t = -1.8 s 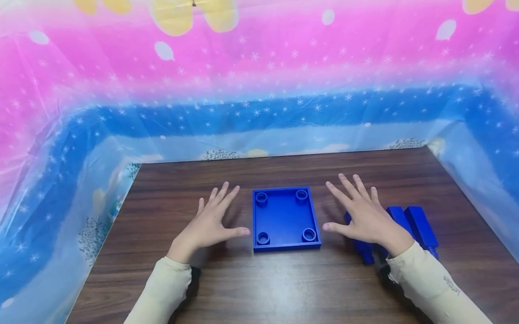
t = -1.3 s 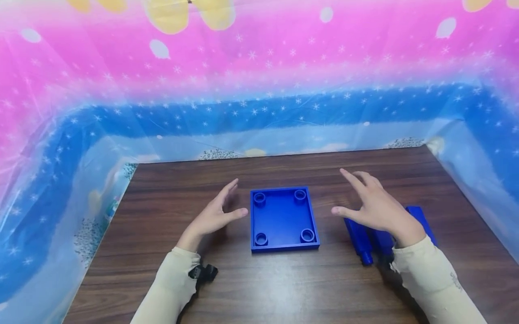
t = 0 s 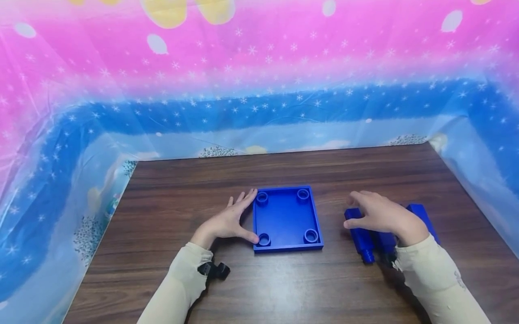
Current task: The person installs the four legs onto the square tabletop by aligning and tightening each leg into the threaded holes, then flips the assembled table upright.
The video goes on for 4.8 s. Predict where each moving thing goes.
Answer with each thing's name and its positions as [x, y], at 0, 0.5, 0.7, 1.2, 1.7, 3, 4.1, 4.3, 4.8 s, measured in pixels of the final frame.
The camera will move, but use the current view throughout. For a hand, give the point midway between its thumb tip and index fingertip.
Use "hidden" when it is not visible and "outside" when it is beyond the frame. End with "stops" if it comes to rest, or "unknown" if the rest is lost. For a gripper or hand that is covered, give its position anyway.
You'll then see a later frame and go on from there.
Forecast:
blue square table leg: [360, 236] [360, 236] [359, 235] [358, 235] [356, 234] [330, 199] [296, 180] [289, 180] [275, 179]
right hand: [336, 213] [337, 214] [336, 214] [332, 221] [332, 216] [315, 187] [286, 173] [279, 173] [267, 173]

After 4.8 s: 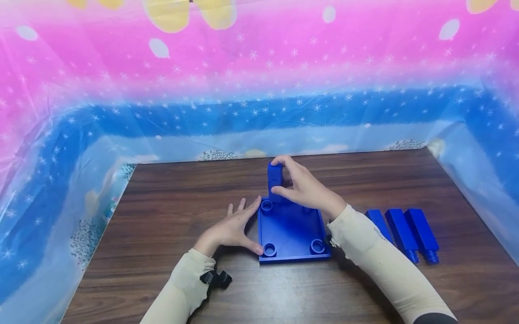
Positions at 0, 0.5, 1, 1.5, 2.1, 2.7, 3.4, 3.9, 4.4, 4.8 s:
blue square table leg: [275, 183] [271, 184] [266, 188] [265, 192] [265, 193] [266, 192] [268, 191] stops
right hand: [267, 177] [264, 178] [259, 181] [258, 185] [259, 186] [262, 183] stops

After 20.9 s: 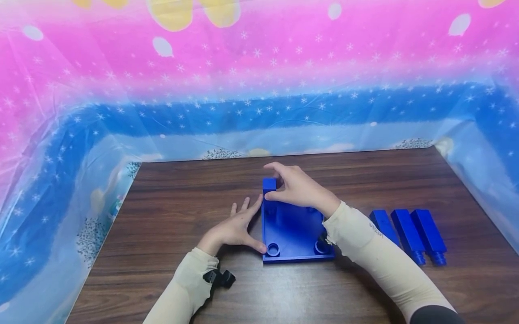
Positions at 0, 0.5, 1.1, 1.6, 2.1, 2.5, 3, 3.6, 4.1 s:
right hand: [260, 181] [262, 188] [261, 183] [281, 181] [304, 179] [326, 181] unknown

